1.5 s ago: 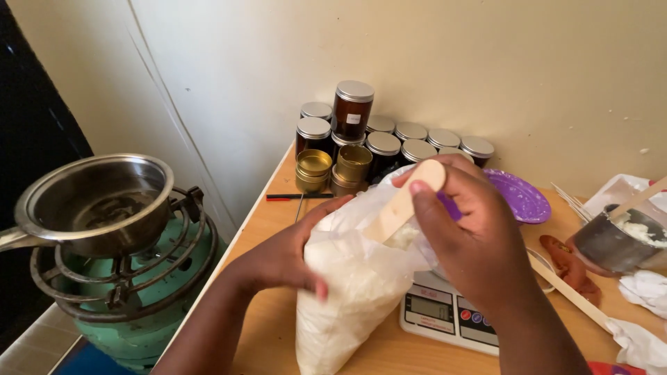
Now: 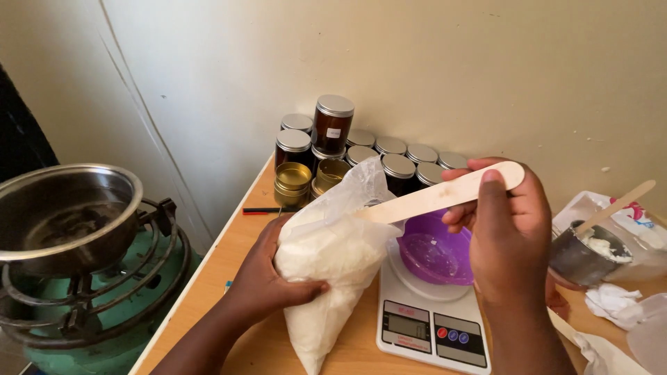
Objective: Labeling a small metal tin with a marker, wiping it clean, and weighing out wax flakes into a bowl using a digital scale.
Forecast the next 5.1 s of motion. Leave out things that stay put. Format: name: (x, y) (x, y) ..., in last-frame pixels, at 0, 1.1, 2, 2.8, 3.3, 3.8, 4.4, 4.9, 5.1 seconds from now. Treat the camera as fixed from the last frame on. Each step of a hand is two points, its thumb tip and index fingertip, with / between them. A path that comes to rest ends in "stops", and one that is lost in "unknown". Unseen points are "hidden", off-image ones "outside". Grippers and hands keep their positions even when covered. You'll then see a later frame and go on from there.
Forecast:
wooden spatula stick: (440, 195) (420, 207) (450, 200) (527, 218) (501, 209) (508, 201) (516, 188) (421, 208) (422, 211)
right hand: (491, 174)/(472, 171) (460, 198)/(453, 185) (509, 190)/(504, 181) (584, 204)/(572, 188) (535, 181)/(518, 176) (544, 175)/(527, 169) (584, 182)/(588, 166) (442, 201)/(431, 190) (443, 203)/(436, 191)

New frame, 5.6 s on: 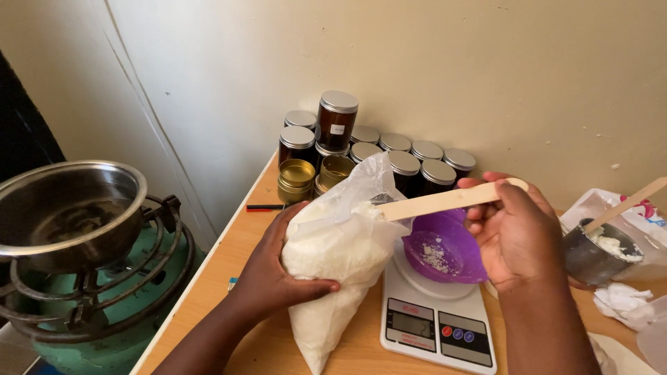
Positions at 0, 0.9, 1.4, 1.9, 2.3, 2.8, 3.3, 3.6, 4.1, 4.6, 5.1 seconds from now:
wooden spatula stick: (448, 200) (487, 193) (532, 204) (497, 201) (549, 182) (442, 199) (430, 208) (443, 203) (456, 198) (475, 195) (539, 197)
right hand: (497, 185)/(490, 180) (552, 183)/(545, 177) (589, 198)/(587, 177) (524, 177)/(509, 173) (618, 177)/(609, 159) (472, 183)/(463, 176) (459, 198)/(451, 188) (488, 191)/(481, 184) (515, 188)/(508, 181) (539, 186)/(532, 178) (596, 206)/(598, 188)

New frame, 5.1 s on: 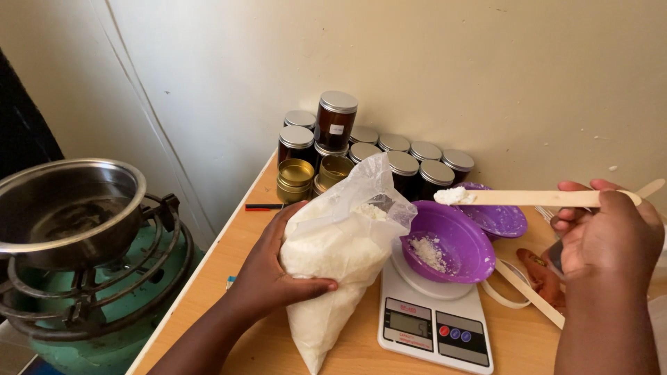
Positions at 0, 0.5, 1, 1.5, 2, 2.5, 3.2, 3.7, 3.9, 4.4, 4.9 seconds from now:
wooden spatula stick: (537, 198) (507, 197) (555, 190) (463, 199) (423, 209) (457, 201) (461, 198) (506, 195) (541, 200) (510, 200) (534, 188)
right hand: (594, 207)/(596, 190) (540, 172)/(527, 168) (652, 189)/(642, 168) (507, 182)/(502, 169) (445, 199)/(439, 192) (504, 187)/(500, 181) (517, 185)/(515, 178) (567, 189)/(565, 179) (604, 197)/(601, 185) (540, 173)/(526, 170) (602, 183)/(604, 166)

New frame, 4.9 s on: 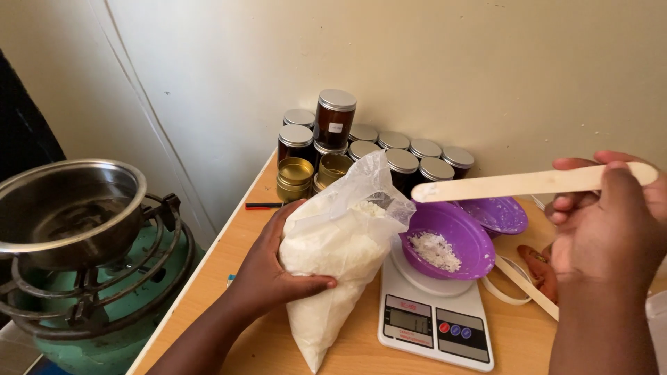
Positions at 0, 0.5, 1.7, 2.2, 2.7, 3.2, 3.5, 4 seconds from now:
wooden spatula stick: (534, 183) (426, 202) (469, 194) (542, 195) (515, 195) (553, 181) (472, 191) (422, 206)
right hand: (602, 177)/(604, 160) (447, 188)/(435, 184) (525, 180)/(522, 176) (602, 188)/(600, 166) (549, 167)/(536, 164) (628, 181)/(620, 161) (530, 172)/(527, 162) (445, 195)/(438, 188)

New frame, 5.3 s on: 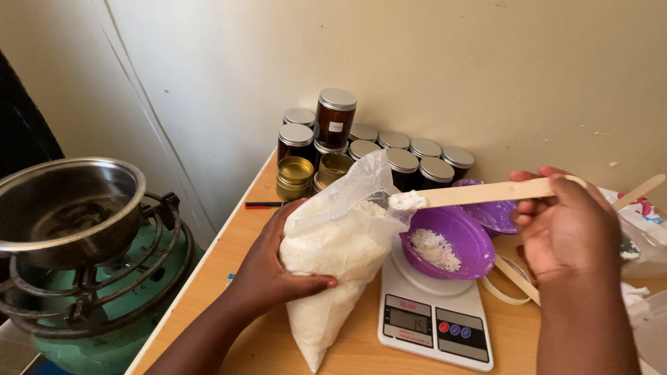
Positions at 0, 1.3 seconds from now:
wooden spatula stick: (488, 193) (447, 194)
right hand: (549, 181)/(545, 175) (482, 171)/(472, 166)

